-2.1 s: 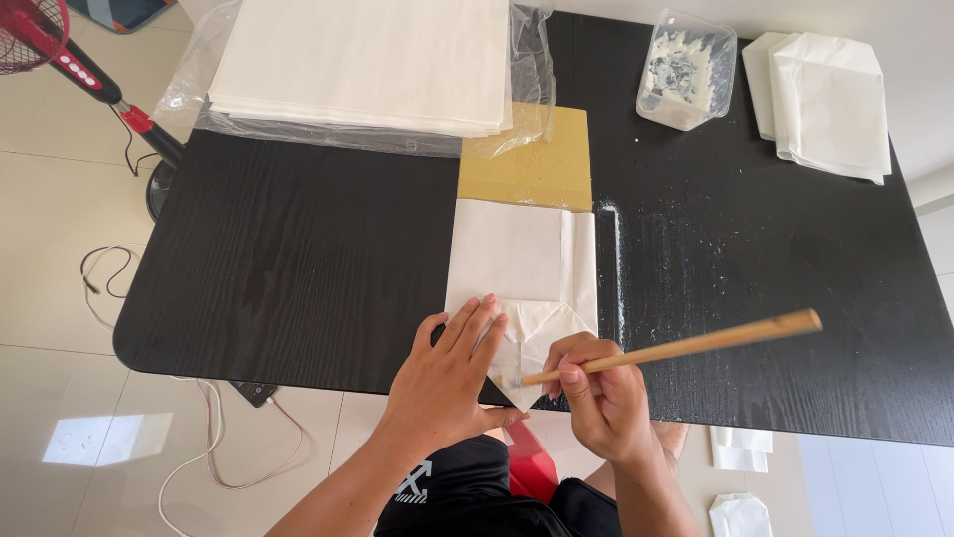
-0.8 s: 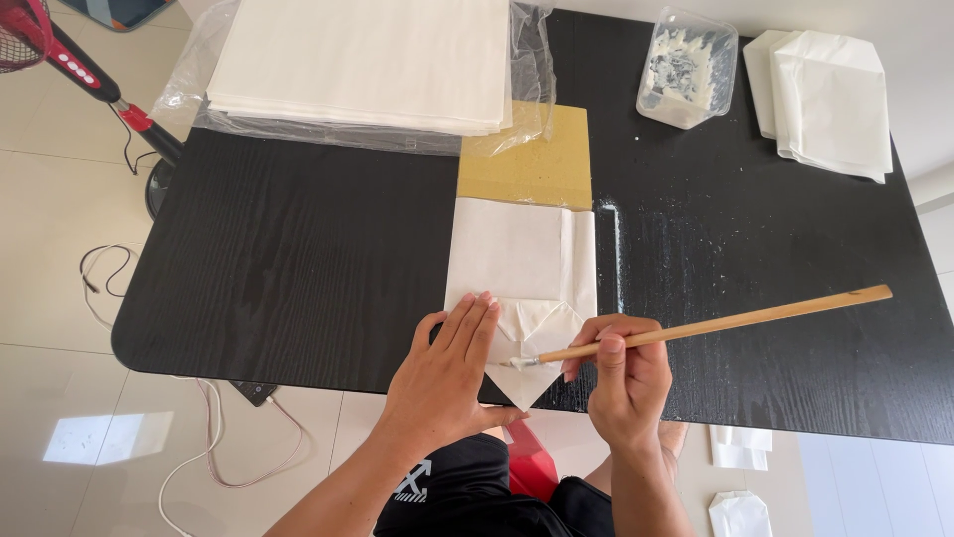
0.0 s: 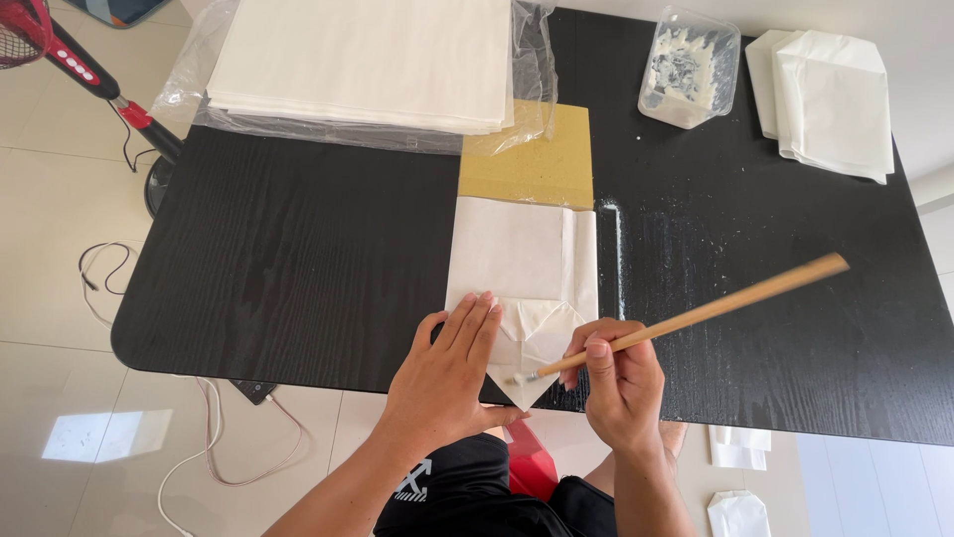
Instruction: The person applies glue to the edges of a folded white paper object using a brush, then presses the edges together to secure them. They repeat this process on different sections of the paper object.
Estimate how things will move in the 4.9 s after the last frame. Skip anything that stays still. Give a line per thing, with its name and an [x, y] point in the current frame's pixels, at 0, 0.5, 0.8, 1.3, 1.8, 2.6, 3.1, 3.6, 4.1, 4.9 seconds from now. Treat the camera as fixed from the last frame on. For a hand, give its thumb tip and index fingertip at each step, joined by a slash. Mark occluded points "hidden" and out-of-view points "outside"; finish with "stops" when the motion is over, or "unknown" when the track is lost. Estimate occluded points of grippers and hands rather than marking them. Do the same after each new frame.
wooden glue brush: [678, 322] [711, 348] [698, 331] [707, 335] [694, 323] [720, 331] [707, 322] [750, 334] [750, 334] [707, 337]
right hand: [598, 343]/[591, 347] [607, 354]/[596, 353] [598, 353]/[587, 354] [611, 344]/[599, 344] [608, 347]/[597, 347] [631, 343]/[616, 342] [626, 343]/[613, 347] [658, 342]/[641, 343] [659, 348]/[642, 350] [619, 362]/[606, 363]

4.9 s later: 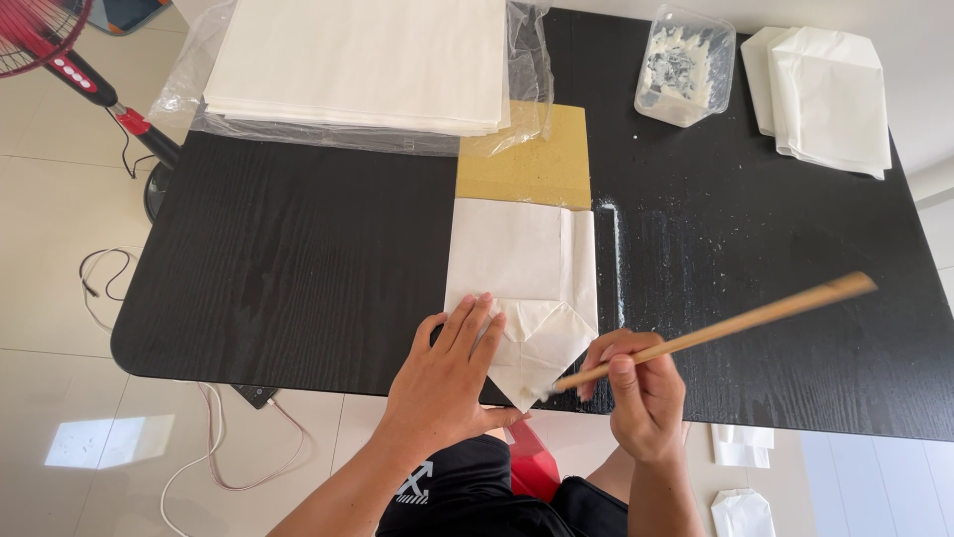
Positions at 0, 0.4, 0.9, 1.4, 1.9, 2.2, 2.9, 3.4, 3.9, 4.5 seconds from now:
wooden glue brush: [707, 334] [780, 294] [805, 124] [726, 133] [738, 123] [727, 122] stops
left hand: [524, 417]/[500, 317] [525, 416]/[501, 316] [526, 411]/[507, 313] [526, 415]/[510, 314] [524, 415]/[510, 312] [526, 418]/[509, 317] [524, 416]/[507, 327] [526, 413]/[515, 328] [522, 379]/[520, 336] [525, 379]/[510, 334]
right hand: [619, 361]/[606, 362] [702, 280]/[706, 280] [789, 91]/[773, 95] [712, 107]/[730, 100] [820, 104]/[816, 104] [880, 108]/[849, 124] [538, 379]/[538, 317] [526, 445]/[541, 323] [538, 396]/[543, 321] [541, 383]/[542, 324]

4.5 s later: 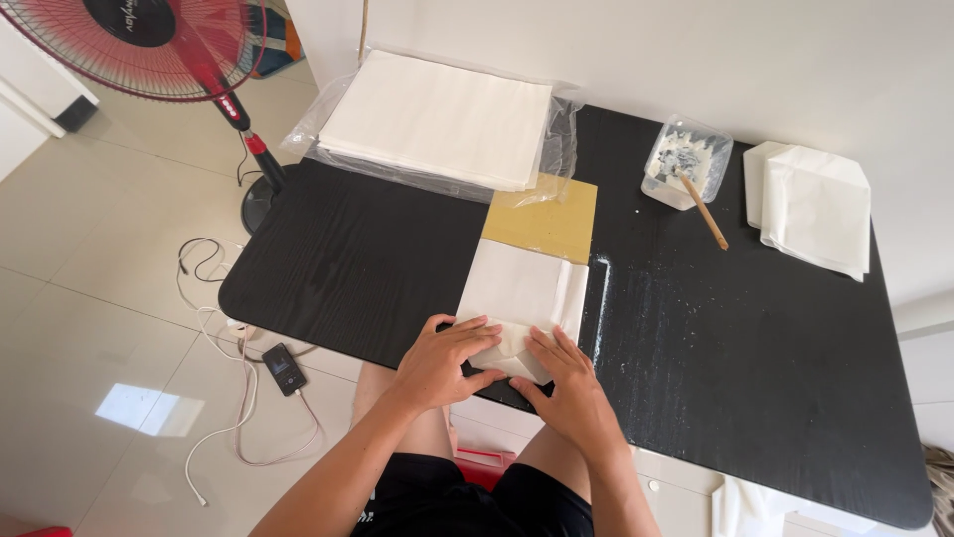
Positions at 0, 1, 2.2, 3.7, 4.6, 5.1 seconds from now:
folded white paper bag: [520, 310] [512, 304] [499, 317] [459, 383] [425, 348] [427, 338]
yellow cardboard template: [543, 221] [543, 221] [533, 244] [508, 325] [520, 265] [516, 265]
left hand: [503, 375]/[499, 340] [503, 354]/[499, 315] [491, 411]/[496, 373] [457, 381]/[457, 403] [394, 398]/[375, 428] [355, 364]/[350, 381]
right hand: [515, 382]/[525, 337] [511, 355]/[532, 325] [537, 214]/[562, 196] [536, 250]/[581, 266] [576, 184]/[606, 218] [522, 210]/[539, 201]

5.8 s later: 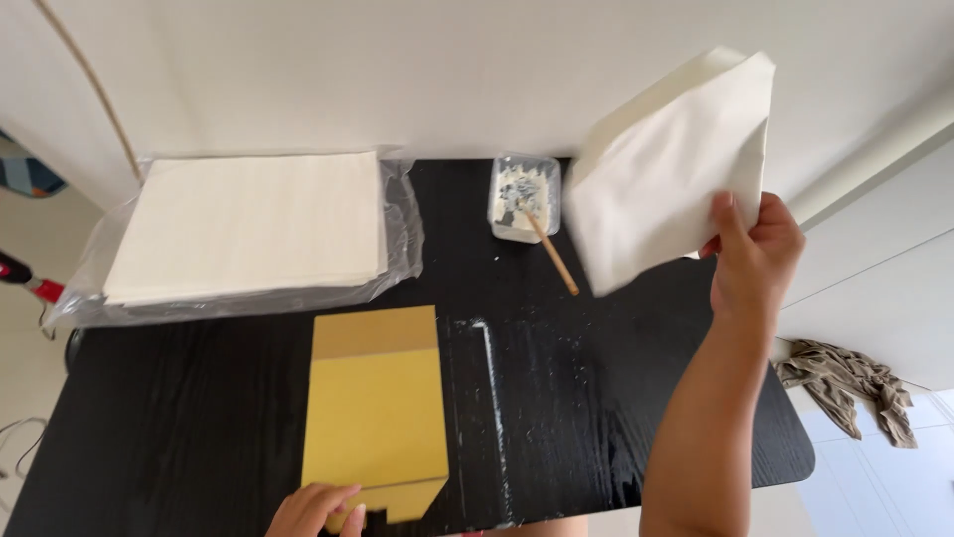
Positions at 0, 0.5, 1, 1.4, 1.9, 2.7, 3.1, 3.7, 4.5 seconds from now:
folded white paper bag: [671, 169] [672, 186] [647, 222] stops
yellow cardboard template: [376, 410] [381, 413] [384, 416] [385, 414] [402, 421] [401, 414] [403, 393] [391, 378] [393, 368]
right hand: [723, 192]/[723, 213] [690, 228]/[709, 226] [743, 241]/[737, 249] [745, 286]/[737, 305] [432, 476]/[453, 432] [414, 451]/[436, 395] [421, 468]/[448, 408] [401, 455]/[427, 391] [401, 449]/[426, 389]

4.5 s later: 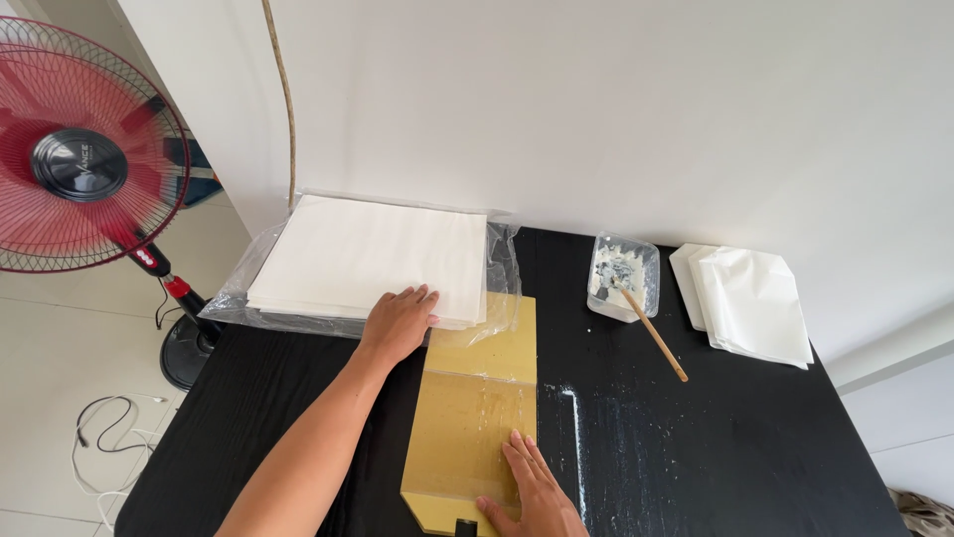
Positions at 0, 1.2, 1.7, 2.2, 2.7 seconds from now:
flat white paper sheet: [374, 258] [379, 256] [377, 257] [379, 274] [384, 416]
left hand: [432, 317]/[434, 293] [420, 299]/[427, 301] [424, 297]/[429, 289] [385, 351]/[379, 363] [374, 528]/[399, 525]
right hand: [474, 497]/[503, 443] [485, 499]/[506, 438] [481, 511]/[506, 443] outside/[498, 452] [495, 518]/[499, 521]

